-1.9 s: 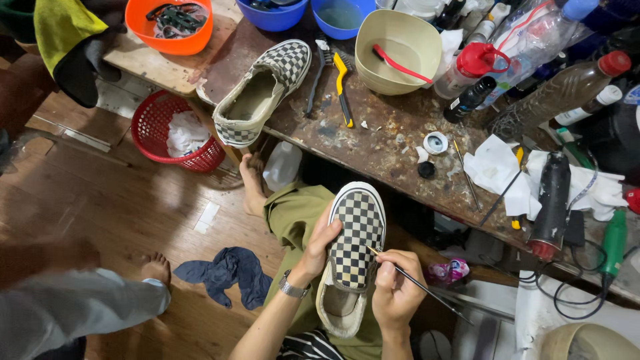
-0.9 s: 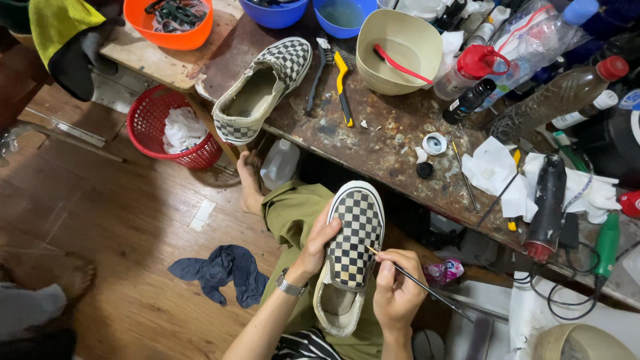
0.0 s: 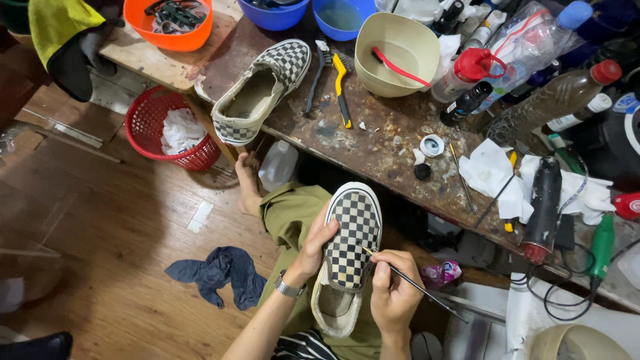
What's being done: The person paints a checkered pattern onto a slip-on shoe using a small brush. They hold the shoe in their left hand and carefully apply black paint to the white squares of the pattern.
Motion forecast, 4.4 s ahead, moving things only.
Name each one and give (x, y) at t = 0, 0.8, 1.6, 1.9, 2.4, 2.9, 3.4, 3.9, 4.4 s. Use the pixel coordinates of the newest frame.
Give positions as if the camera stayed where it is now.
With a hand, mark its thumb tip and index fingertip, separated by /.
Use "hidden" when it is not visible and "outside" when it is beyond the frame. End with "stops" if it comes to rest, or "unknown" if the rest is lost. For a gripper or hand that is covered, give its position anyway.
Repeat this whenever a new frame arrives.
small black-handled paintbrush: (414, 284) (417, 282) (418, 283) (416, 280) (415, 281) (479, 214) (471, 185) (468, 184) (475, 218)
right hand: (385, 260)/(376, 257) (388, 260)/(380, 256) (389, 259)/(380, 255) (386, 258)/(377, 254) (385, 258)/(376, 255) (468, 204)/(459, 199) (449, 176)/(442, 174) (447, 176)/(440, 174) (469, 210)/(465, 204)

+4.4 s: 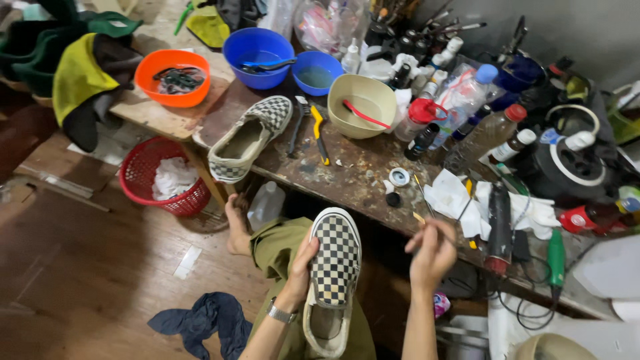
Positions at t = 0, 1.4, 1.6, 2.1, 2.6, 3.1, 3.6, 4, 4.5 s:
checkered slip-on shoe: (332, 280) (349, 320) (347, 320) (345, 324) (348, 326) (337, 316) (300, 289) (305, 295) (306, 293)
small black-handled paintbrush: (436, 234) (408, 353) (405, 353) (401, 358) outside (425, 345) (388, 320) (368, 308) (368, 315)
left hand: (316, 239)/(326, 216) (316, 272)/(331, 244) (315, 272)/(328, 244) (312, 275)/(326, 246) (314, 278)/(328, 247) (306, 276)/(315, 242) (278, 257)/(275, 220) (286, 244)/(301, 230) (283, 239)/(303, 238)
right hand: (431, 228)/(427, 223) (397, 337)/(385, 327) (393, 339)/(383, 327) (391, 346)/(380, 334) (393, 351)/(382, 336) (404, 337)/(403, 329) (371, 311)/(366, 300) (355, 300)/(347, 294) (353, 304)/(367, 301)

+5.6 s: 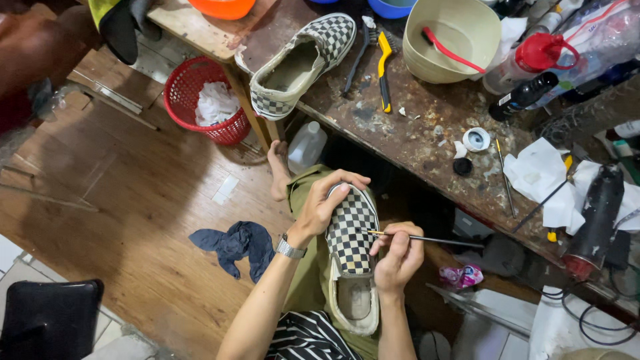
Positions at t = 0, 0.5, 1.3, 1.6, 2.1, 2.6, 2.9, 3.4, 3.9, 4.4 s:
small black-handled paintbrush: (425, 238) (423, 233) (422, 237) (420, 238) (418, 241) (417, 240) (416, 239) stops
left hand: (348, 184)/(362, 189) (363, 193)/(370, 192) (357, 191)/(371, 194) (354, 192)/(369, 196) stops
right hand: (403, 231)/(388, 232) (404, 227)/(388, 233) (404, 230)/(387, 236) (399, 230)/(383, 237) (396, 231)/(380, 238) (398, 232)/(382, 238) (395, 231)/(379, 239) stops

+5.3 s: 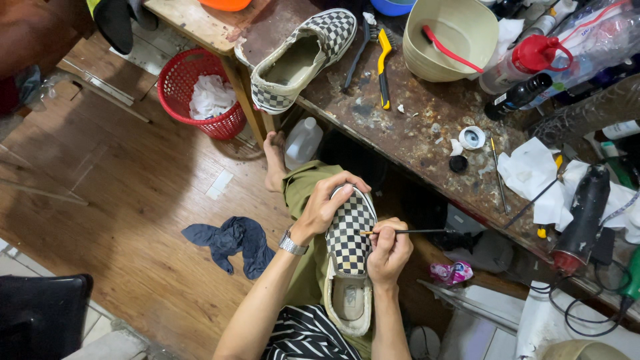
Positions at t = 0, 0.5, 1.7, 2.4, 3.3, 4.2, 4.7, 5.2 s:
small black-handled paintbrush: (408, 231) (408, 231) (410, 229) (520, 167) (508, 163) (427, 253) (417, 253) (415, 252)
right hand: (390, 223)/(375, 233) (392, 223)/(377, 233) (392, 222)/(377, 231) (493, 164)/(487, 164) (487, 160)/(482, 161) (399, 242)/(404, 241) (385, 241)/(390, 239) (385, 240)/(389, 238)

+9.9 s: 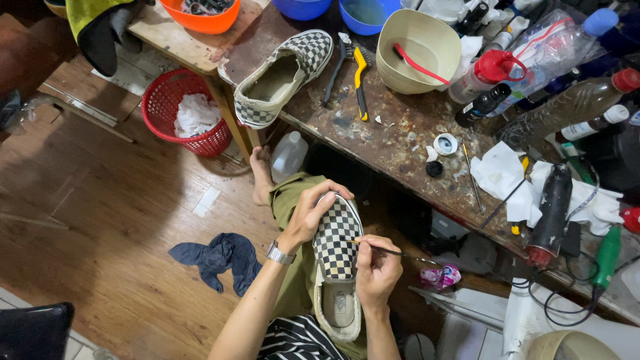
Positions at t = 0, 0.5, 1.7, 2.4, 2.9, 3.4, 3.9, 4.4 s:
checkered slip-on shoe: (337, 266) (337, 266) (337, 267) (360, 267) (360, 275) (345, 267) stops
small black-handled paintbrush: (399, 253) (400, 255) (481, 216) (485, 171) (483, 170) (445, 299) (399, 319) (395, 318)
left hand: (335, 192)/(350, 198) (335, 193)/(350, 197) (309, 230)/(327, 230) (326, 249)/(357, 239) (332, 253)/(357, 250) (318, 239)/(332, 238) stops
right hand: (367, 244)/(369, 241) (367, 244)/(371, 241) (480, 214)/(482, 215) (463, 168)/(467, 167) (462, 167)/(465, 166) (421, 283)/(416, 280) (380, 299)/(373, 295) (373, 296)/(367, 293)

